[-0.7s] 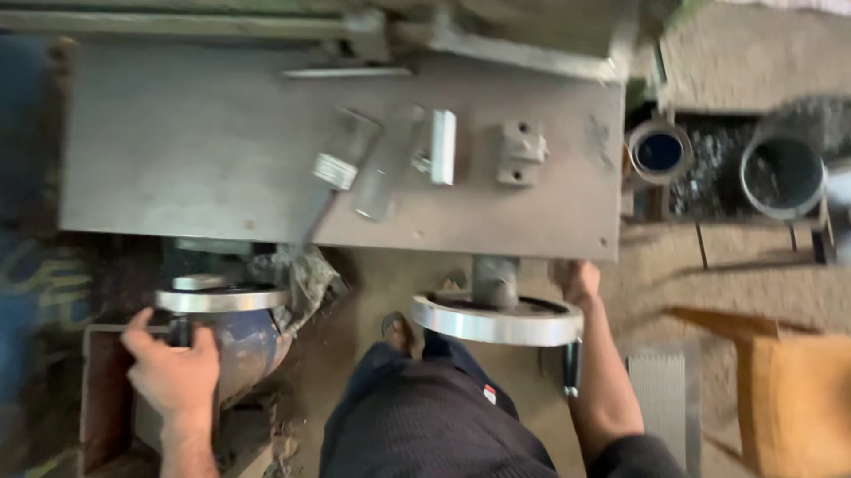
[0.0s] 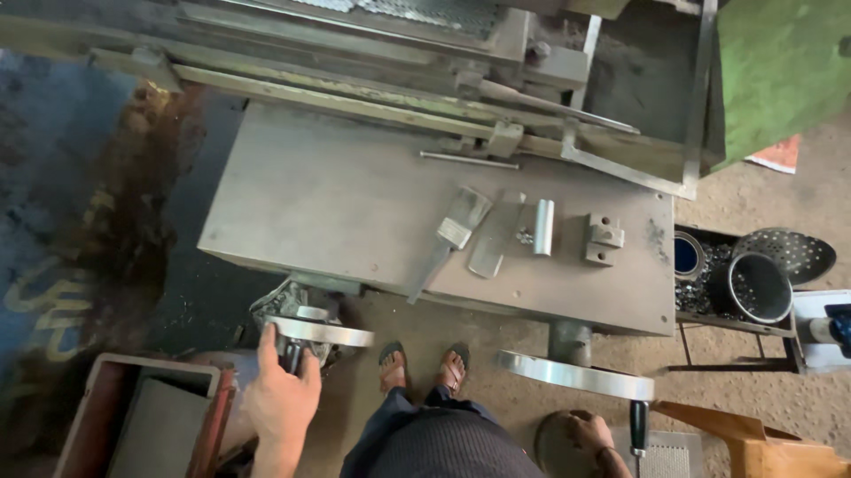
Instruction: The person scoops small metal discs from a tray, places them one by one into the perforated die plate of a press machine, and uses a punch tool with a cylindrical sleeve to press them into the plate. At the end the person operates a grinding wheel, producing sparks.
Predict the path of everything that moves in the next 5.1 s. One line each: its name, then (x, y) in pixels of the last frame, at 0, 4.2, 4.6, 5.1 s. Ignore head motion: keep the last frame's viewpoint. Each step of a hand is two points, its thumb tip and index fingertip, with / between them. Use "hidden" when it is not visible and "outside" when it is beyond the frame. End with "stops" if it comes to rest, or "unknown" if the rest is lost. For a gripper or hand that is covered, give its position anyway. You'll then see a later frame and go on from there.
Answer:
silver handwheel with black handle: (319, 332) hidden (339, 321) (339, 321)
handful of small metal discs: hidden (792, 297) (688, 306) (482, 275)
left hand: (309, 353)/(270, 327) (626, 382)/(600, 341) (575, 345)/(589, 325) (457, 252)/(488, 244)
right hand: (562, 410)/(561, 404) (806, 287)/(801, 284) (706, 296)/(690, 285) (471, 269)/(468, 259)

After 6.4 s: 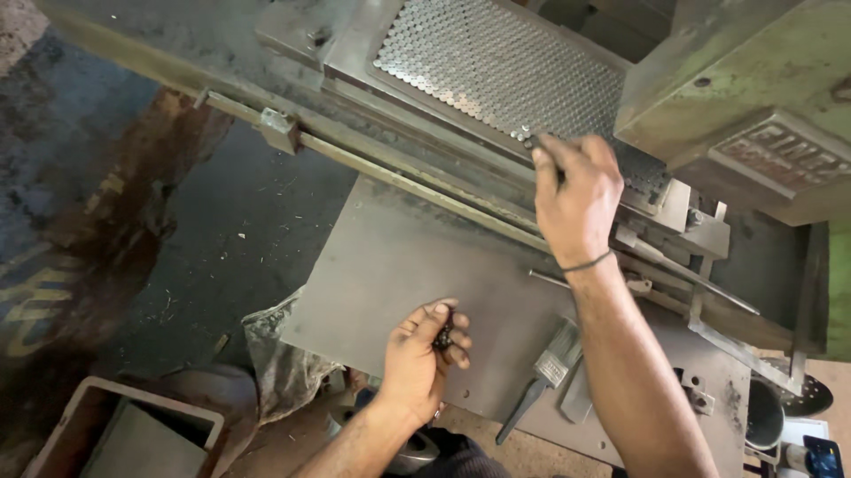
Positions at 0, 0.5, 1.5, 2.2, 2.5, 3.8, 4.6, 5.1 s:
handful of small metal discs: (443, 333) (440, 341) (458, 330) (449, 328) (450, 328) (467, 324) (462, 331) (469, 317)
left hand: (439, 308)/(454, 305) (438, 321)/(453, 311) (456, 304)/(478, 298) (450, 299)/(466, 297) (450, 300)/(467, 298) (470, 294)/(487, 292) (466, 300)/(483, 299) (467, 299)/(490, 287)
right hand: (534, 156)/(538, 139) (533, 185)/(529, 147) (486, 322)/(468, 301) (536, 155)/(542, 143) (539, 146)/(544, 145) (554, 173)/(552, 168) (548, 145)/(556, 147) (487, 308)/(476, 287)

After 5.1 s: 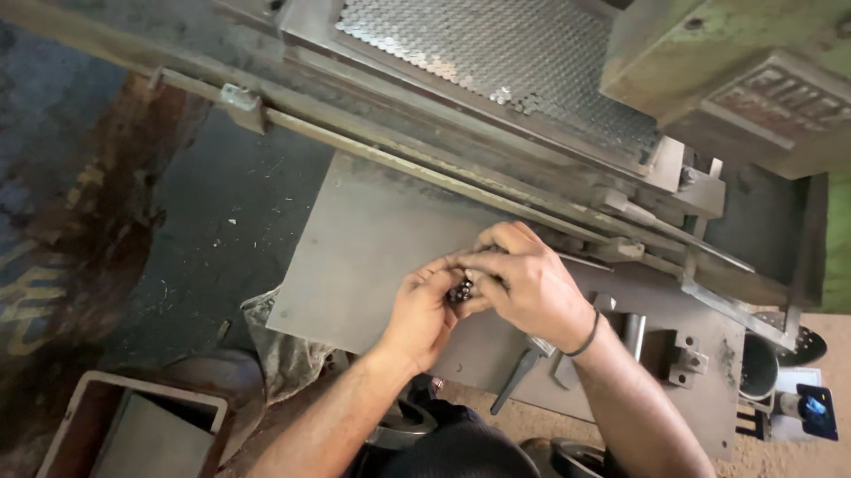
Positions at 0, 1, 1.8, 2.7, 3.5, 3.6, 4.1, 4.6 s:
left hand: (458, 272)/(481, 258) (461, 282)/(473, 267) (458, 258)/(485, 256) (471, 271)/(483, 259) (459, 257)/(486, 266) (460, 257)/(486, 264) (480, 279)/(490, 270) (475, 282)/(486, 271)
right hand: (478, 280)/(465, 259) (544, 113)/(551, 115) (477, 280)/(473, 263) (548, 129)/(554, 124) (480, 274)/(475, 255) (484, 279)/(480, 262) (554, 145)/(557, 142) (564, 116)/(569, 117)

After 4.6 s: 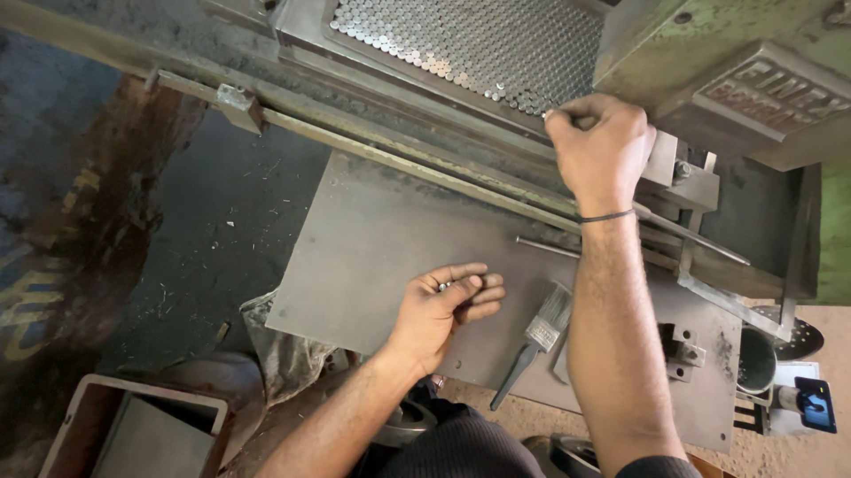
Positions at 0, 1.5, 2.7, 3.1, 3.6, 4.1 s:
handful of small metal discs: (451, 291) (448, 279) (469, 283) (463, 287) (466, 278) (470, 282)
left hand: (473, 278)/(484, 268) (469, 270)/(482, 254) (470, 255)/(494, 260) (475, 272)/(485, 261) (462, 257)/(482, 264) (469, 264)/(494, 250)
right hand: (558, 112)/(564, 113) (549, 192)/(552, 185) (497, 260)/(494, 246) (561, 134)/(568, 129) (543, 181)/(547, 176) (498, 262)/(501, 250)

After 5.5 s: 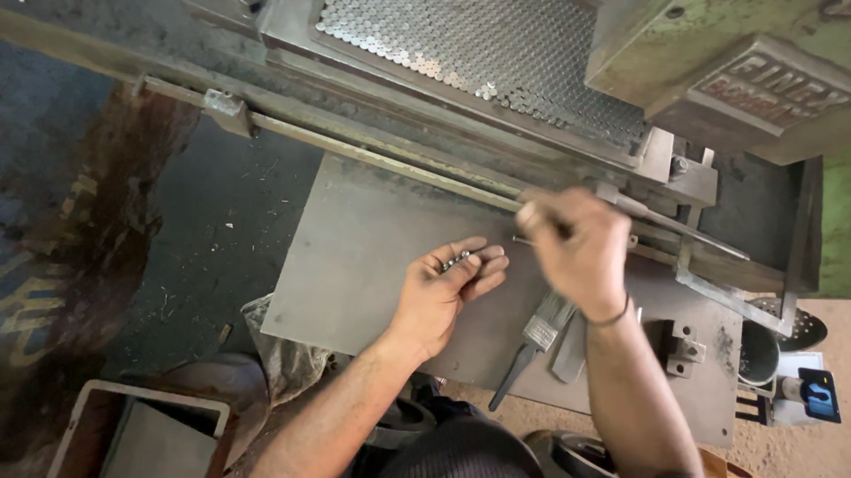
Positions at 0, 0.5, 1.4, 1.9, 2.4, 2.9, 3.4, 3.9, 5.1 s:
handful of small metal discs: (456, 264) (476, 284) (479, 281) (465, 288) (468, 293) (476, 289) (475, 284) (463, 285) (483, 297)
left hand: (471, 258)/(483, 243) (477, 253)/(504, 248) (477, 260)/(500, 250) (463, 267)/(488, 256) (473, 265)/(489, 263) (483, 272)/(500, 259) (481, 267)/(502, 249) (472, 264)/(485, 264) (493, 266)/(506, 272)
right hand: (526, 214)/(531, 199) (491, 276)/(492, 260) (520, 250)/(518, 238) (573, 132)/(579, 126) (560, 170)/(569, 133) (526, 237)/(527, 215) (529, 255)/(521, 240) (576, 132)/(583, 130) (597, 167)/(603, 162)

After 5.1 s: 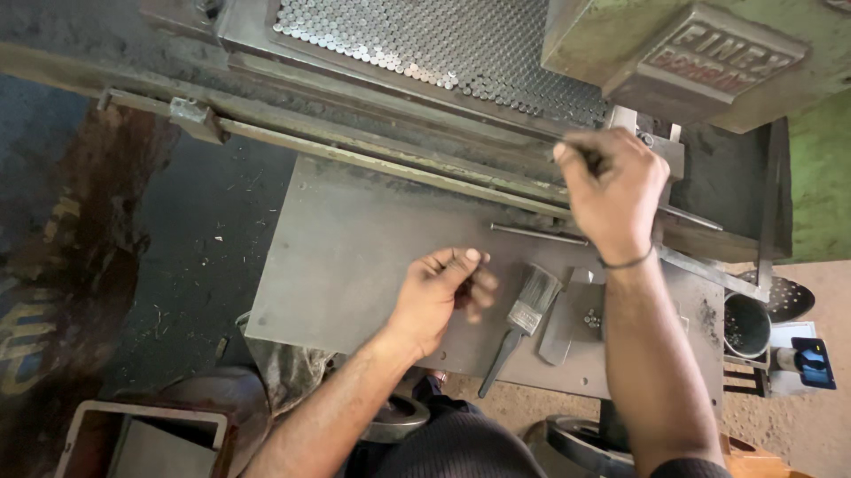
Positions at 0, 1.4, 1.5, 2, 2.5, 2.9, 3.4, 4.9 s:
handful of small metal discs: (465, 285) (444, 287) (445, 284) (446, 293) (455, 282) (457, 278) (453, 288) (460, 289)
left hand: (473, 254)/(486, 259) (441, 262)/(471, 251) (446, 259)/(467, 252) (451, 268)/(470, 260) (462, 252)/(476, 255) (459, 259)/(478, 243) (460, 259)/(468, 259) (471, 258)/(483, 261)
right hand: (564, 148)/(570, 143) (489, 237)/(485, 230) (528, 187)/(529, 184) (556, 111)/(567, 110) (483, 264)/(477, 245) (550, 162)/(553, 155) (556, 120)/(566, 117) (567, 118)/(574, 115)

